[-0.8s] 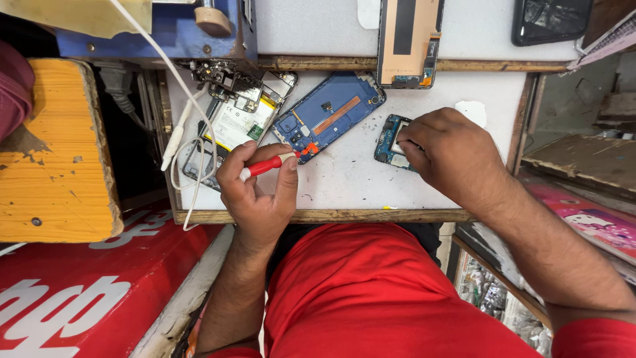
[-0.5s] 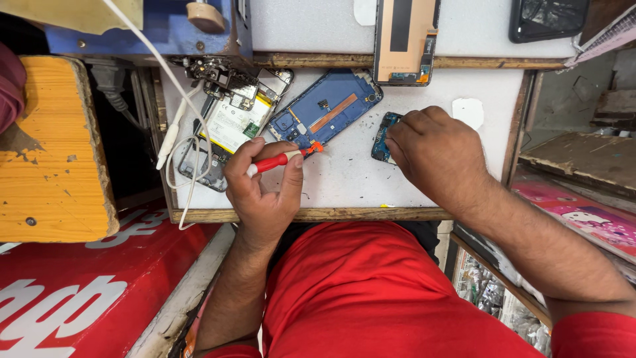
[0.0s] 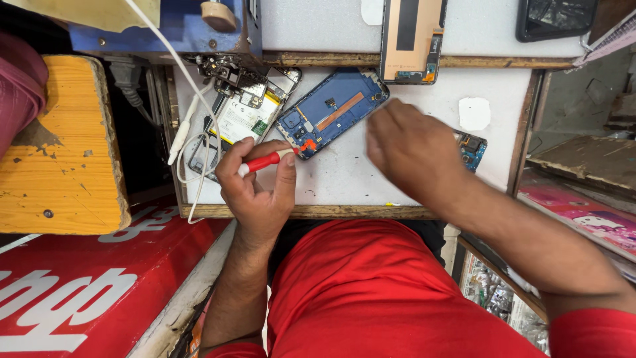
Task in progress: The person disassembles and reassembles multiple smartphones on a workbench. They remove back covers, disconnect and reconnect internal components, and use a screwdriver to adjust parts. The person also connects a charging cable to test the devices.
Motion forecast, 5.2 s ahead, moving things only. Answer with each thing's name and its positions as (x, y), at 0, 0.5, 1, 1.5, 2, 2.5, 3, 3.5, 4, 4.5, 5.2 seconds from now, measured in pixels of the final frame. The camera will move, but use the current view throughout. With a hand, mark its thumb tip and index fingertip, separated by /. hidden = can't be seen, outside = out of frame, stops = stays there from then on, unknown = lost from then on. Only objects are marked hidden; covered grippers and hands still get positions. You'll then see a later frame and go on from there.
red and orange screwdriver: (274, 157) (295, 166) (472, 158) (475, 156) (489, 174) hidden hidden hidden (515, 177) (508, 175) (497, 177)
left hand: (290, 156)/(250, 143) (312, 165)/(282, 147) (471, 167)/(490, 135) (476, 164)/(497, 133) (487, 184)/(523, 178) (496, 181)/(511, 173) (492, 181)/(515, 173) (498, 183)/(517, 177) (513, 187)/(535, 180) (505, 182)/(529, 176) (499, 184)/(525, 180)
right hand: (370, 132)/(379, 126) (415, 136)/(419, 129) (465, 188)/(498, 142) (460, 186)/(498, 133) (469, 182)/(494, 133) (465, 185)/(497, 134) (467, 184)/(495, 135) (468, 184)/(494, 134) (468, 186)/(495, 137) (464, 186)/(488, 142) (468, 184)/(490, 139)

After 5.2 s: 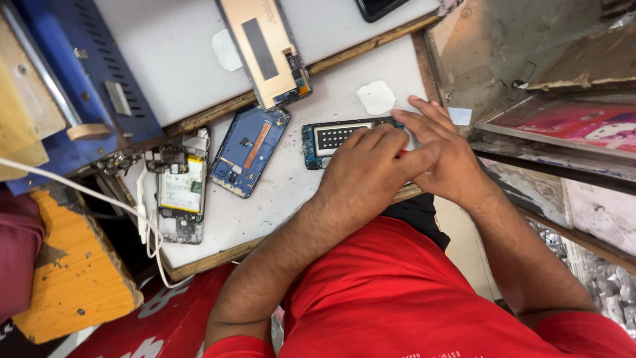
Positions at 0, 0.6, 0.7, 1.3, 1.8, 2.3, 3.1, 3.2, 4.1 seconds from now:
red and orange screwdriver: (401, 153) (363, 157) (357, 157) (320, 161) (349, 146) (351, 147) (207, 192) (206, 192) (320, 184)
opened phone with teal circuit board and dotted battery bay: (351, 141) (352, 140) (355, 140) (356, 143) (356, 142) (355, 143) (337, 148) (337, 148) (349, 147)
left hand: (408, 158)/(424, 146) (405, 155)/(411, 139) (400, 160)/(414, 139) (329, 162)/(305, 139) (359, 151)/(340, 125) (357, 151)/(338, 126) (217, 192)/(180, 190) (216, 192)/(178, 191) (317, 192)/(312, 167)
right hand: (400, 162)/(394, 116) (399, 164)/(398, 115) (400, 163)/(398, 115) (405, 152)/(397, 134) (414, 147)/(407, 128) (410, 148)/(402, 134) (244, 173)/(237, 159) (239, 169)/(237, 160) (412, 158)/(408, 129)

